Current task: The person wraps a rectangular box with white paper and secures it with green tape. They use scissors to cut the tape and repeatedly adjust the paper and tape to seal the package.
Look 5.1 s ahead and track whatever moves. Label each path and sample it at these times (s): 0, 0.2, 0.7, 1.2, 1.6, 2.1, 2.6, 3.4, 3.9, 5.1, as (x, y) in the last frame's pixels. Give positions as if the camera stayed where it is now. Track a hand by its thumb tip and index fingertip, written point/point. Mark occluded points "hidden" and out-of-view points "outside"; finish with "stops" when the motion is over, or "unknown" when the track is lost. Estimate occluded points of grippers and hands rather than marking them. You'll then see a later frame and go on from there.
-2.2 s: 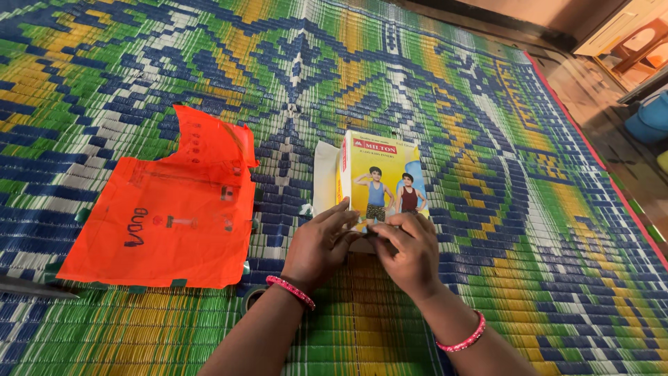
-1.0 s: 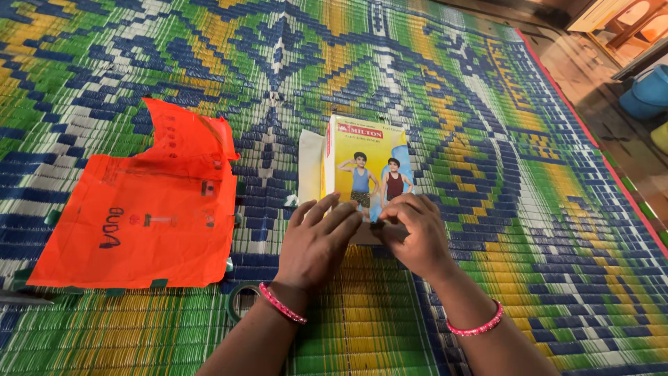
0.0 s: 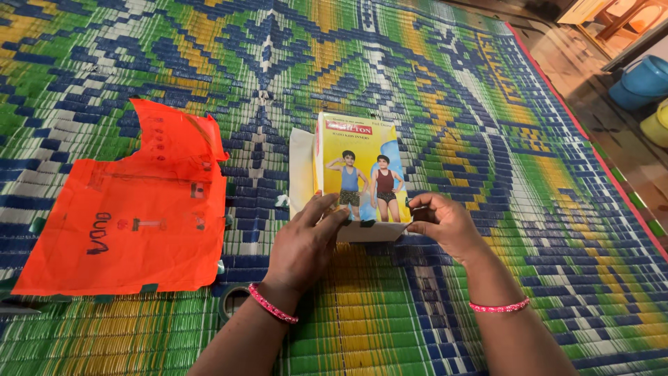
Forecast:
green tape roll: (235, 301) (235, 301) (235, 301) (235, 301) (235, 301) (235, 301) (235, 301) (235, 301) hidden (341, 255)
left hand: (337, 227)/(346, 210) (337, 230)/(345, 210) (330, 236)/(347, 208) (346, 235)/(342, 199) (337, 226)/(340, 202) (338, 226)/(334, 198) (334, 228)/(340, 208) (332, 224)/(341, 210) (282, 306)/(259, 267) outside
right hand: (410, 225)/(409, 205) (417, 223)/(414, 208) (419, 219)/(414, 209) (391, 233)/(397, 192) (386, 223)/(387, 195) (383, 227)/(387, 195) (359, 229)/(357, 209) (357, 227)/(353, 212) (418, 213)/(424, 199) (351, 267)/(349, 231)

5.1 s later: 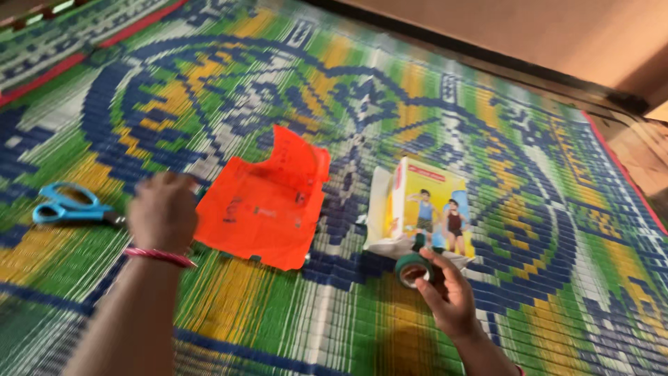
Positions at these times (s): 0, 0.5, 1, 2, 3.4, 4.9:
green tape roll: (412, 270) (379, 293) (402, 281) (427, 260) (433, 244) (455, 263)
blue-handled scissors: (94, 212) (66, 195) (260, 222) (350, 237) stops
left hand: (182, 198)/(190, 190) (116, 202)/(126, 198) (266, 178)/(258, 175) (432, 250)/(434, 240) (441, 262)/(436, 232) (453, 293)/(447, 242)
right hand: (419, 282)/(424, 253) (387, 303)/(385, 275) (414, 287)/(411, 258) (438, 284)/(447, 254) (457, 266)/(459, 244) (486, 252)/(464, 245)

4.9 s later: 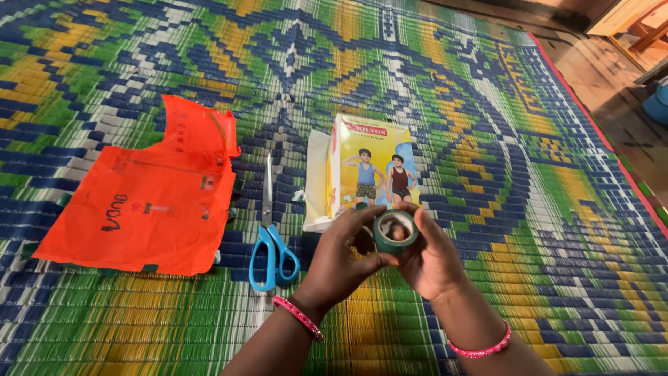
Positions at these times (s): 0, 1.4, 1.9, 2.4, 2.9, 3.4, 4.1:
green tape roll: (396, 231) (378, 229) (381, 233) (378, 230) stops
left hand: (397, 266)/(383, 210) (392, 255)/(374, 204) stops
right hand: (426, 213)/(402, 209) (403, 227)/(399, 215) (404, 222)/(402, 217) (400, 225)/(400, 218) (401, 226)/(398, 218) (405, 229)/(401, 214) (403, 223)/(398, 214)

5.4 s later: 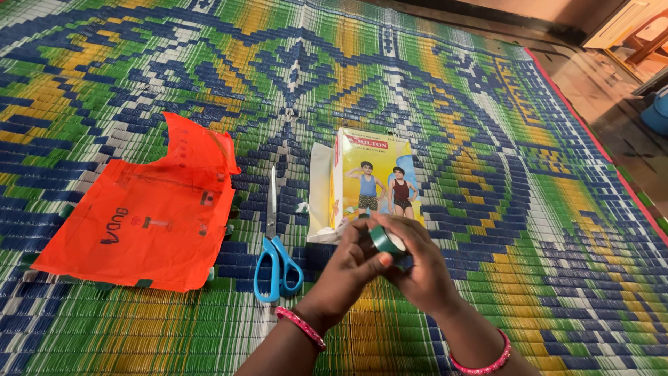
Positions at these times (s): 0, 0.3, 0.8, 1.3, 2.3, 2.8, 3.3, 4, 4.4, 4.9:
green tape roll: (388, 241) (410, 240) (403, 249) (400, 251) (399, 253) (407, 250) (402, 254) (364, 274) stops
blue-handled scissors: (272, 241) (272, 241) (272, 241) (272, 241) (272, 241) (272, 241) (272, 241) (272, 241) (266, 225) (202, 174)
orange plastic bag: (152, 216) (152, 216) (152, 216) (152, 216) (152, 216) (152, 216) (152, 216) (104, 234) (123, 248) (123, 248)
left hand: (391, 254)/(384, 223) (375, 238)/(374, 227) (383, 251)/(382, 239) (379, 249)/(379, 240) (382, 252)/(378, 245) (385, 251)/(387, 241) (382, 249)/(381, 240) (227, 239)/(179, 214) (308, 263)/(266, 232) (255, 215)/(204, 183)
right hand: (375, 261)/(385, 222) (401, 241)/(400, 221) (389, 253)/(387, 230) (387, 253)/(385, 230) (389, 250)/(385, 226) (394, 247)/(393, 226) (388, 250)/(387, 229) (351, 283)/(345, 255) stops

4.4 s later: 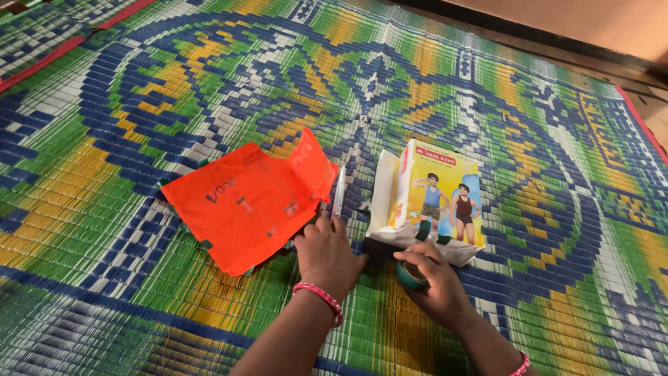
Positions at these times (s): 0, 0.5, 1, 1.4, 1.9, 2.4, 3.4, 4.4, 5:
green tape roll: (412, 275) (415, 277) (440, 267) (463, 249) (452, 251) (449, 252) (451, 255) (445, 257) (445, 254)
blue-handled scissors: (335, 214) (297, 159) (270, 198) stops
left hand: (365, 257)/(332, 222) (331, 202)/(294, 167) (401, 206)/(394, 187) (444, 246)/(451, 237) (433, 249)/(435, 241) (435, 251)/(435, 237) (434, 254)/(435, 247) (430, 254)/(424, 250) (428, 253)/(425, 249)
right hand: (401, 285)/(398, 256) (404, 284)/(401, 256) (421, 275)/(425, 241) (463, 267)/(463, 226) (431, 272)/(449, 228) (426, 274)/(445, 228) stops

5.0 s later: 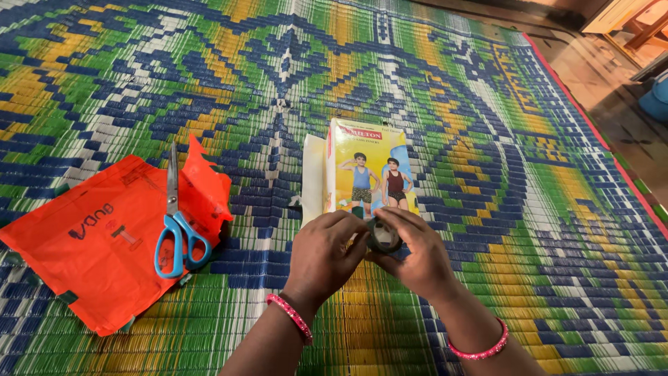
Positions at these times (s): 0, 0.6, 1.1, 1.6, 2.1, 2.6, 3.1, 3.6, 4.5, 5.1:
left hand: (366, 238)/(363, 234) (362, 223)/(367, 215) (368, 234)/(367, 227) (360, 235)/(358, 226) (366, 233)/(365, 222) (356, 220)/(354, 215) (357, 229)/(360, 224) (353, 219)/(364, 211) (365, 226)/(360, 226) (349, 216)/(350, 221)
right hand: (368, 257)/(378, 210) (378, 251)/(378, 206) (372, 251)/(381, 205) (368, 253)/(373, 206) (375, 248)/(376, 204) (386, 248)/(381, 205) (378, 253)/(375, 208) (380, 252)/(377, 208) (382, 256)/(374, 212) (402, 263)/(380, 219)

